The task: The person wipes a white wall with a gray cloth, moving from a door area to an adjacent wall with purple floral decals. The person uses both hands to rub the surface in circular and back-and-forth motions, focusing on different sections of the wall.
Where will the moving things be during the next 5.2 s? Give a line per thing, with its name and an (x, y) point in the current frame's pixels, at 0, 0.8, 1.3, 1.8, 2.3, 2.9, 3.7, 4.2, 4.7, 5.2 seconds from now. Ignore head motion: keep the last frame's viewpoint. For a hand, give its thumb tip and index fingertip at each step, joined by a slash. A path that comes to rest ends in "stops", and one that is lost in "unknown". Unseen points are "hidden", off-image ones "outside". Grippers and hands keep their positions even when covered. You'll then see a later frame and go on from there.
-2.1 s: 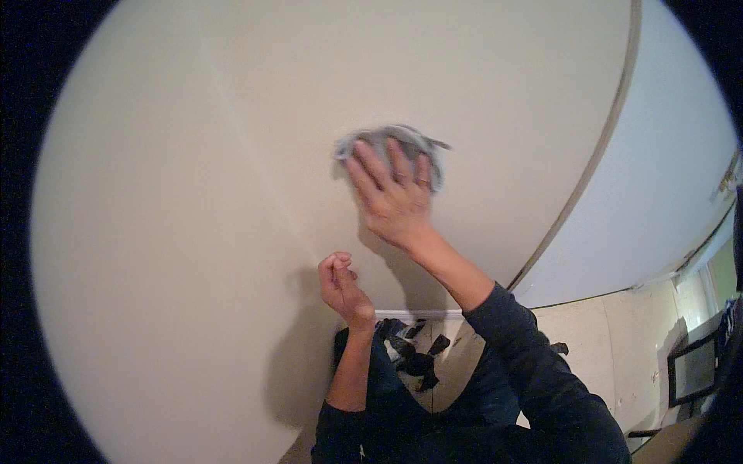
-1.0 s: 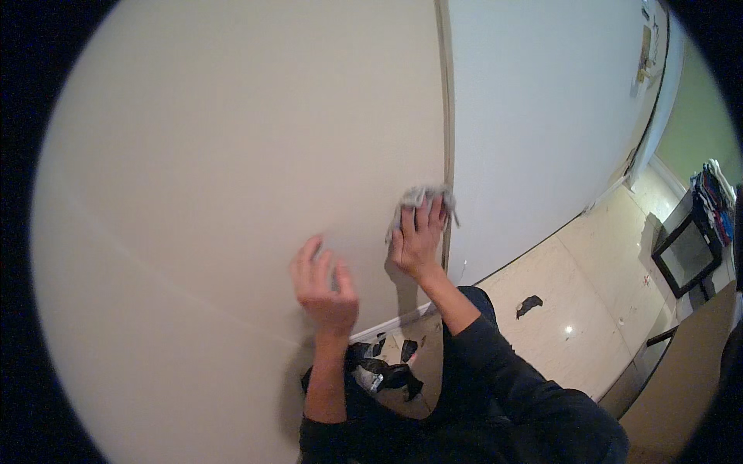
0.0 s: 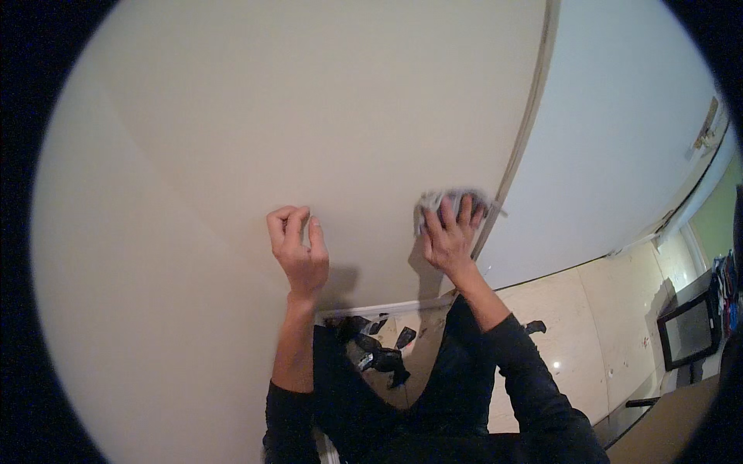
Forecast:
gray cloth: (455, 206) (319, 232) (282, 201) (255, 193) (223, 161) (191, 138) (246, 164) (295, 128) (371, 124) (427, 130)
left hand: (310, 222)/(307, 212) (278, 252)/(273, 240) (264, 255)/(258, 245) (275, 242)/(253, 224) (240, 184)/(222, 164) (213, 140)/(181, 124) (280, 169)/(266, 147) (334, 136)/(326, 113) (400, 151)/(400, 127) (449, 160)/(450, 139)
right hand: (424, 229)/(420, 209) (326, 260)/(295, 243) (284, 237)/(255, 214) (262, 236)/(235, 214) (260, 208)/(241, 191) (293, 299)/(266, 291) (277, 304)/(259, 296) (277, 295)/(269, 273) (305, 273)/(302, 263) (342, 260)/(342, 248)

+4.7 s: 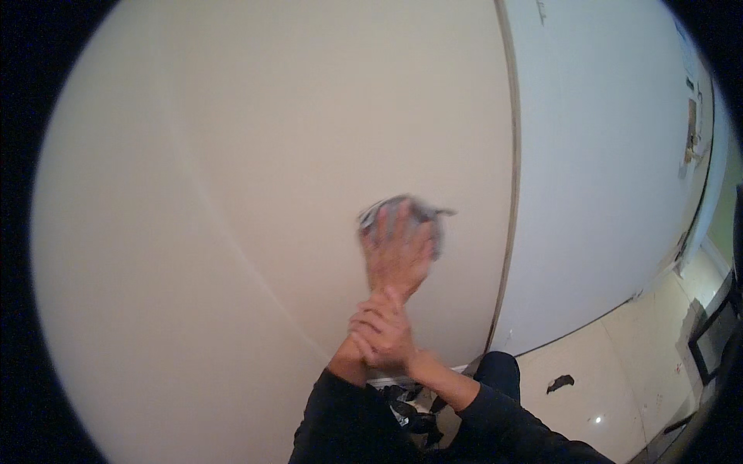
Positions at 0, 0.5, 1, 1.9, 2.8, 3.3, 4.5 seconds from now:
gray cloth: (401, 224) (443, 225) (434, 178) (474, 249) outside (473, 74) (446, 31)
left hand: (424, 243)/(422, 225) (461, 246)/(460, 230) (459, 201)/(457, 180) (489, 270)/(489, 257) outside (489, 92)/(490, 77) (432, 31)/(437, 42)
right hand: (354, 337)/(352, 329) (383, 327)/(383, 318) (379, 314)/(377, 300) (414, 345)/(413, 336) (364, 94)/(355, 73) outside (463, 21)/(451, 39)

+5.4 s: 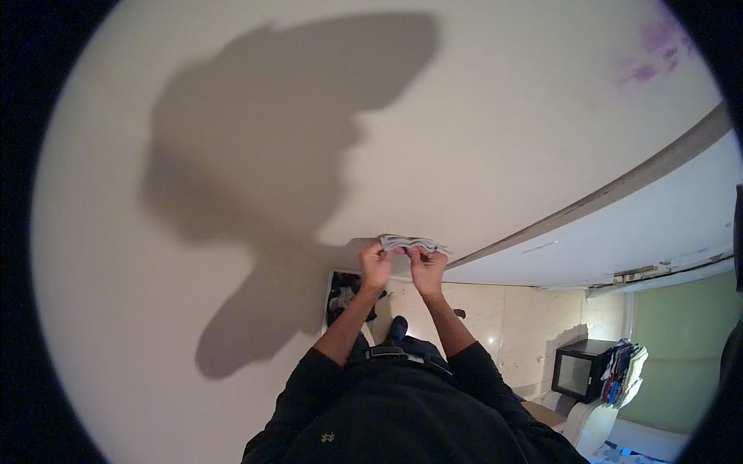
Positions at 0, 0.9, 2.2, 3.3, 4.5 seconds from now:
gray cloth: (411, 245) (358, 226) (298, 229) (283, 203) (477, 141)
left hand: (394, 245)/(400, 246) (339, 230)/(342, 230) (286, 233)/(287, 229) (295, 219)/(279, 203) (496, 190)/(502, 152)
right hand: (411, 246)/(409, 253) (358, 231)/(354, 234) (300, 233)/(305, 245) (278, 217)/(275, 209) (515, 172)/(506, 146)

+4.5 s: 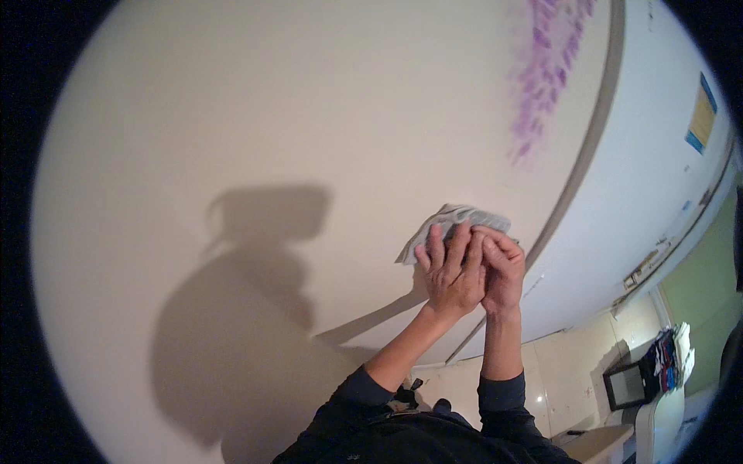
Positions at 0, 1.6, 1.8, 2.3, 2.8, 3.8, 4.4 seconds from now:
gray cloth: (457, 230) (454, 270) (393, 293) (357, 266) (333, 279) (351, 159) (523, 149)
left hand: (481, 258)/(476, 231) (460, 298)/(463, 288) (414, 308)/(411, 297) (385, 287)/(376, 273) (358, 294)/(342, 283) (403, 170)/(384, 144) (541, 184)/(549, 167)
right hand: (486, 241)/(476, 226) (478, 282)/(471, 282) (409, 302)/(406, 302) (373, 282)/(366, 276) (345, 307)/(344, 287) (361, 348)/(352, 342) (465, 342)/(465, 335)

